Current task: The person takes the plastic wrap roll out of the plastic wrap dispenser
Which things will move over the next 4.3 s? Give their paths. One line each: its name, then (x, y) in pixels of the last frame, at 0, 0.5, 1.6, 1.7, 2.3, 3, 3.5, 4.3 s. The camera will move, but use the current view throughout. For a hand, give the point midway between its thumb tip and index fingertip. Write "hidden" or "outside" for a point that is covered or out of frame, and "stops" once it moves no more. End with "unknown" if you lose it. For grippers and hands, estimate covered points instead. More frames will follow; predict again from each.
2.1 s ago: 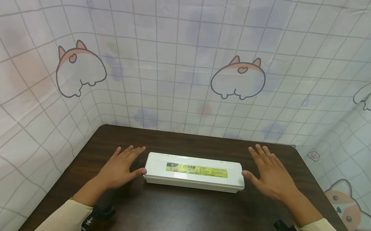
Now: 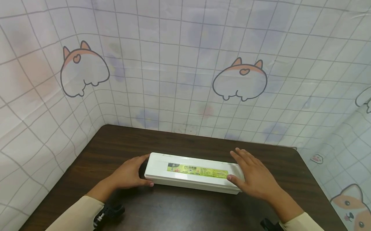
right hand: (227, 162) (224, 162) (214, 163) (213, 163) (206, 165) (202, 166) (199, 167) (194, 169)

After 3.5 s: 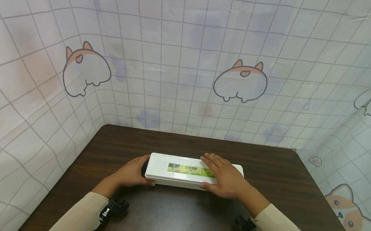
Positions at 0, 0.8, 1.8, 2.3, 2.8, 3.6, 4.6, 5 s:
white dispenser lid with yellow-green label: (195, 171) (195, 171) (195, 171) (196, 171) (196, 170) (199, 168) (207, 167) (209, 167)
right hand: (200, 168) (194, 170) (191, 170) (191, 170) (191, 169) (194, 168) (200, 166) (203, 166)

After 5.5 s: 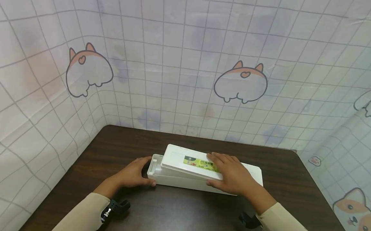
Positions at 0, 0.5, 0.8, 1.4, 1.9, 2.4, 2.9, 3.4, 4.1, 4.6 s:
white dispenser lid with yellow-green label: (212, 166) (215, 167) (217, 166) (222, 166) (224, 166) (228, 166) (233, 166) (236, 167) (243, 167) (247, 168)

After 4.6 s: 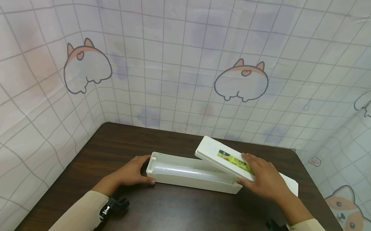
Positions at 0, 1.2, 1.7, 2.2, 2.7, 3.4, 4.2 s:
white dispenser lid with yellow-green label: (247, 167) (256, 168) (260, 169) (264, 169) (267, 170) (270, 171) (277, 172)
right hand: (237, 164) (244, 165) (248, 165) (251, 165) (254, 166) (257, 166) (263, 167)

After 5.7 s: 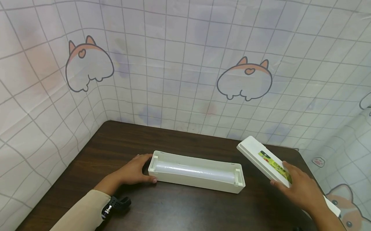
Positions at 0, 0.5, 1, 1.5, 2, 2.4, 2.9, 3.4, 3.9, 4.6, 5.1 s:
white dispenser lid with yellow-green label: (288, 176) (291, 177) (293, 178) (295, 180) (297, 181) (299, 182) (300, 186) (301, 188) (302, 190) (302, 193) (302, 193)
right hand: (272, 169) (276, 169) (279, 170) (280, 172) (282, 172) (283, 173) (285, 176) (286, 178) (287, 179) stops

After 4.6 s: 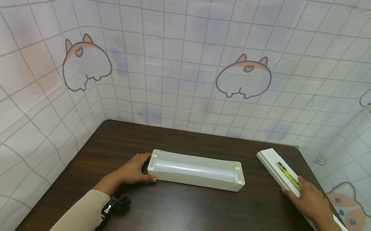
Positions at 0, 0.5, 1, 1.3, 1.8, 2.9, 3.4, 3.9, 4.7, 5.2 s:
right hand: (287, 179) (287, 179) (278, 172) (275, 171) (270, 170) (252, 167) (246, 167) (243, 168) (235, 172) (231, 174)

